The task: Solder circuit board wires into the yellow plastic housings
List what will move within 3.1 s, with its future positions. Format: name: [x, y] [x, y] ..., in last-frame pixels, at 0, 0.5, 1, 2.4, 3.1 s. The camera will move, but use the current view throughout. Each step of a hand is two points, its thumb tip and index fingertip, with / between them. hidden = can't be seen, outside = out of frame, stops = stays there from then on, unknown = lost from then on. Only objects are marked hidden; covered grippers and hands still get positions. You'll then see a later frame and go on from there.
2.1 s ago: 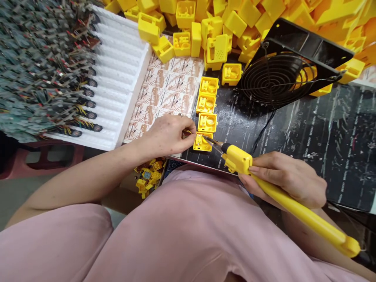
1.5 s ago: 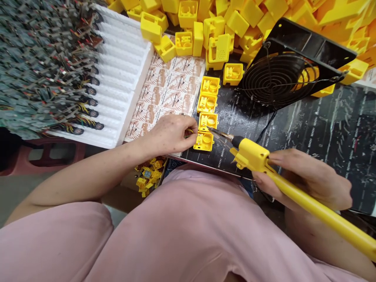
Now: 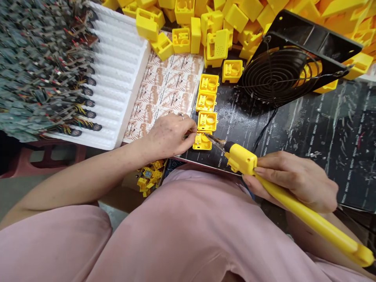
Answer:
yellow soldering gun: [263, 179] [262, 175] [268, 178] hidden [224, 121]
left hand: [191, 131]/[190, 134] [192, 132]/[193, 133] [191, 138]/[193, 142] [184, 126]/[185, 120] [124, 40]/[124, 28]
right hand: [247, 175]/[253, 179] [248, 170]/[247, 157] [253, 177]/[258, 163] unknown

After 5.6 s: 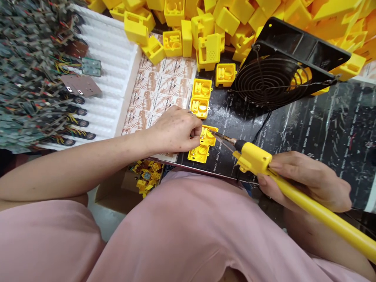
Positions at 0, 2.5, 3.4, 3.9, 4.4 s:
yellow soldering gun: [275, 177] hidden [249, 204] [264, 192] [280, 179]
left hand: [193, 136]/[192, 139] [187, 144]/[189, 147] [188, 151]/[184, 155] [188, 150]/[183, 155] [194, 125]/[191, 125]

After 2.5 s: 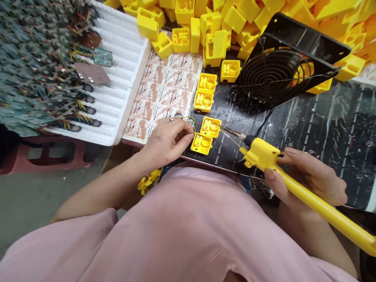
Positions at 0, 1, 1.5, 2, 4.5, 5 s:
yellow soldering gun: hidden [251, 191] [266, 179] [282, 166] hidden [290, 145]
small wired circuit board: [103, 57] [103, 57] [103, 57] [103, 57] [103, 57] [76, 23]
left hand: [191, 134]/[192, 138] [191, 142]/[187, 147] [191, 141]/[185, 146] [198, 115]/[195, 117] [170, 82]/[170, 80] outside

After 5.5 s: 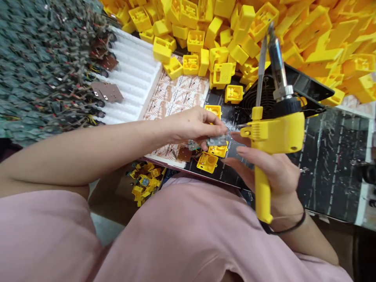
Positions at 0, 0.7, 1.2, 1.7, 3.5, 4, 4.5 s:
yellow soldering gun: [264, 145] [280, 141] [285, 149] [289, 155] [282, 152] [285, 162] [273, 161]
yellow plastic housing: [212, 127] [212, 127] [212, 127] [212, 127] [218, 130] [221, 131] [223, 131]
small wired circuit board: [216, 141] [242, 141] hidden hidden hidden hidden hidden
left hand: [235, 129]/[227, 138] [239, 119]/[252, 123] [193, 126]/[193, 129] [199, 125]/[200, 127] [207, 126]/[208, 130] [209, 130]/[207, 136] [210, 133]/[207, 136]
right hand: [227, 158]/[227, 153] [239, 147]/[259, 143] unknown

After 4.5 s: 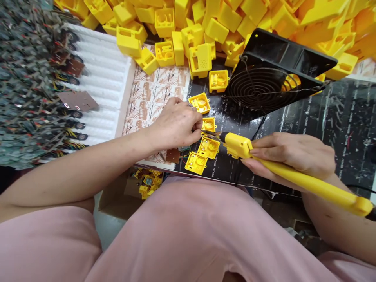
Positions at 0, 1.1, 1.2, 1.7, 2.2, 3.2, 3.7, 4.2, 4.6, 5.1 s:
yellow soldering gun: [258, 159] hidden hidden hidden hidden [317, 124] [340, 133] [303, 144] [291, 143] [275, 141]
yellow plastic housing: [200, 103] [210, 111] [207, 117] stops
small wired circuit board: [75, 101] [75, 101] [75, 101] [52, 95] [99, 103] [244, 127] [254, 139] [237, 149] [232, 151] [228, 139]
left hand: [195, 130]/[193, 133] [201, 106]/[203, 103] [195, 105]/[198, 104] [63, 88]/[70, 82] [191, 110]/[203, 114] [213, 132]/[230, 116] [214, 141]/[234, 143] [218, 136]/[216, 138] [218, 151]/[229, 144] [223, 150]/[227, 150]

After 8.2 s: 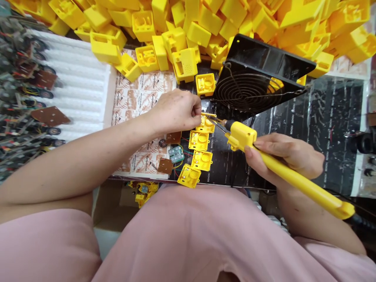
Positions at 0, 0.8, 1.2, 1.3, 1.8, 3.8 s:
yellow soldering gun: [260, 154] [278, 153] [283, 156] [281, 155] [262, 159] [298, 163]
left hand: [195, 116]/[196, 118] [194, 115]/[195, 117] [195, 118]/[195, 121] [194, 122]/[193, 124] [195, 120]/[193, 123] [171, 165]/[192, 137]
right hand: [236, 149]/[256, 153] [262, 144]/[281, 126] [265, 148]/[283, 130] [261, 149]/[286, 128] [239, 155]/[253, 156] [284, 154]/[311, 140]

